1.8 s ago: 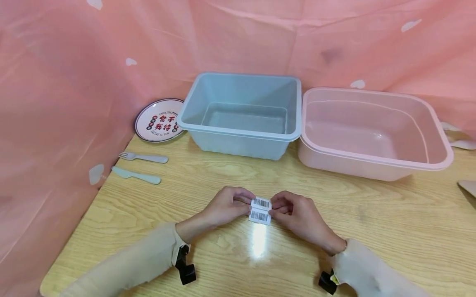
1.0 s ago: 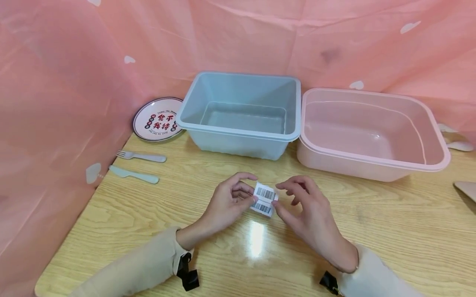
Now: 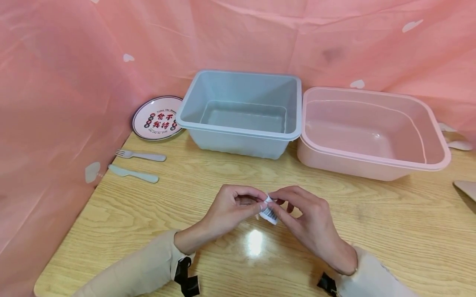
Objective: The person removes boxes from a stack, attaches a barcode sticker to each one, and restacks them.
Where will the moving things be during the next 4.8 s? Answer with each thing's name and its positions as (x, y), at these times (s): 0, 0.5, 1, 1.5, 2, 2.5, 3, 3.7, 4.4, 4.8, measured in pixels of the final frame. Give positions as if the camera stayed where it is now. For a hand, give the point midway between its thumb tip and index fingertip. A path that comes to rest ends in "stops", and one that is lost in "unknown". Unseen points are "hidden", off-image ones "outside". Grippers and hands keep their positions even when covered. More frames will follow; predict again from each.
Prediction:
white barcode sticker: (269, 200) (270, 203) (270, 201) (270, 199) (271, 197) (273, 196) (273, 196) (279, 191) (286, 186) (284, 186)
white barcode sticker: (269, 214) (269, 214) (270, 214) (271, 213) (268, 209) (267, 211) (265, 212) (262, 210) (259, 211) (251, 215)
pale blue sticker backing sheet: (269, 210) (269, 211) (271, 211) (271, 210) (268, 205) (267, 205) (266, 205) (265, 202) (261, 205) (251, 209)
left hand: (275, 203) (278, 205) (280, 203) (278, 202) (274, 201) (271, 201) (268, 202) (264, 201) (259, 203) (255, 203)
right hand: (277, 203) (279, 205) (280, 202) (281, 199) (282, 194) (287, 194) (289, 194) (297, 187) (304, 181) (303, 180)

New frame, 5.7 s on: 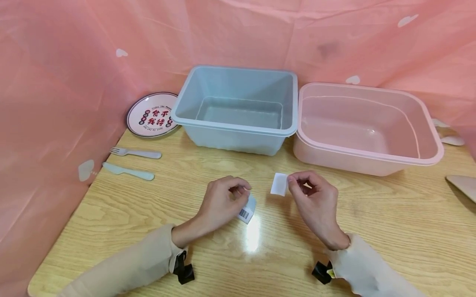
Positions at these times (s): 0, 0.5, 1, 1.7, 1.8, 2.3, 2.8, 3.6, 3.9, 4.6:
white barcode sticker: (279, 184) (274, 185) (271, 182) (271, 184) (272, 184) (264, 180) (259, 179) (238, 155) (231, 148) (227, 139)
left hand: (257, 193) (278, 190) (276, 186) (276, 187) (273, 185) (260, 180) (256, 179) (238, 155) (231, 149) (228, 140)
right hand: (297, 178) (289, 181) (283, 185) (279, 190) (282, 191) (287, 187) (279, 186) (254, 161) (247, 153) (242, 143)

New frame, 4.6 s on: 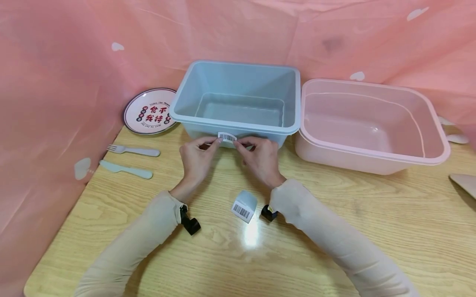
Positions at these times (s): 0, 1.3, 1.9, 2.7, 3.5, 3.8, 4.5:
white barcode sticker: (242, 211) (242, 211) (242, 211) (242, 211) (242, 211) (242, 211) (252, 196)
pale blue sticker backing sheet: (244, 206) (244, 206) (244, 206) (244, 206) (244, 206) (244, 206) (252, 190)
left hand: (228, 138) (227, 137) (225, 139) (231, 139) (241, 175) (246, 196) (255, 193)
right hand: (242, 142) (243, 140) (243, 148) (235, 145) (264, 181) (272, 204) (280, 205)

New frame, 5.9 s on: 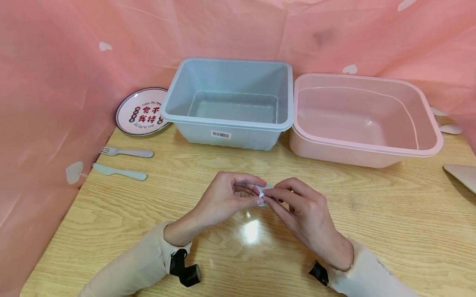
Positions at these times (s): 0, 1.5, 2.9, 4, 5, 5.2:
white barcode sticker: (261, 198) (262, 204) (273, 214) (276, 211) (274, 191) (273, 188)
pale blue sticker backing sheet: (263, 193) (263, 196) (253, 194) (240, 190) stops
left hand: (272, 193) (265, 190) (254, 187) (281, 219) (269, 189) (268, 186)
right hand: (272, 197) (277, 212) (289, 221) (288, 219) (306, 200) (305, 196)

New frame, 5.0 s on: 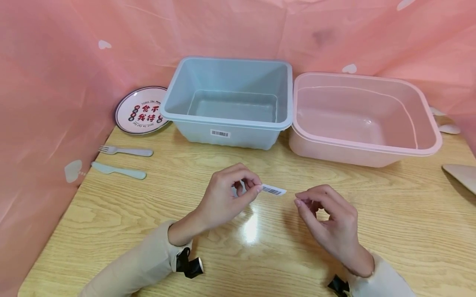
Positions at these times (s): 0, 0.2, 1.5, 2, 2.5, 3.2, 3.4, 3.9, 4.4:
white barcode sticker: (273, 190) (272, 187) (310, 178) (339, 171) (349, 164) (346, 156) stops
left hand: (268, 188) (267, 185) (305, 173) (333, 165) (345, 160) (344, 154) (345, 154) (344, 154) (341, 156)
right hand: (305, 199) (304, 195) (331, 188) (358, 181) (367, 171) (363, 161) (364, 160) (366, 157) (364, 161)

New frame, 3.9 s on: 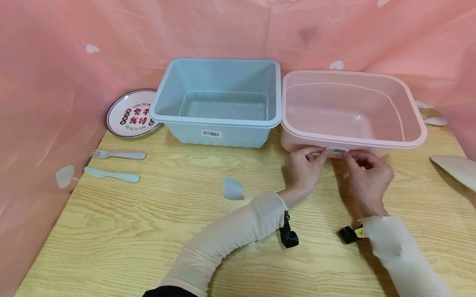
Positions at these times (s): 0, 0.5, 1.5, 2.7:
left hand: (334, 149) (331, 152) (340, 155) (328, 172)
right hand: (356, 152) (354, 156) (346, 154) (341, 166)

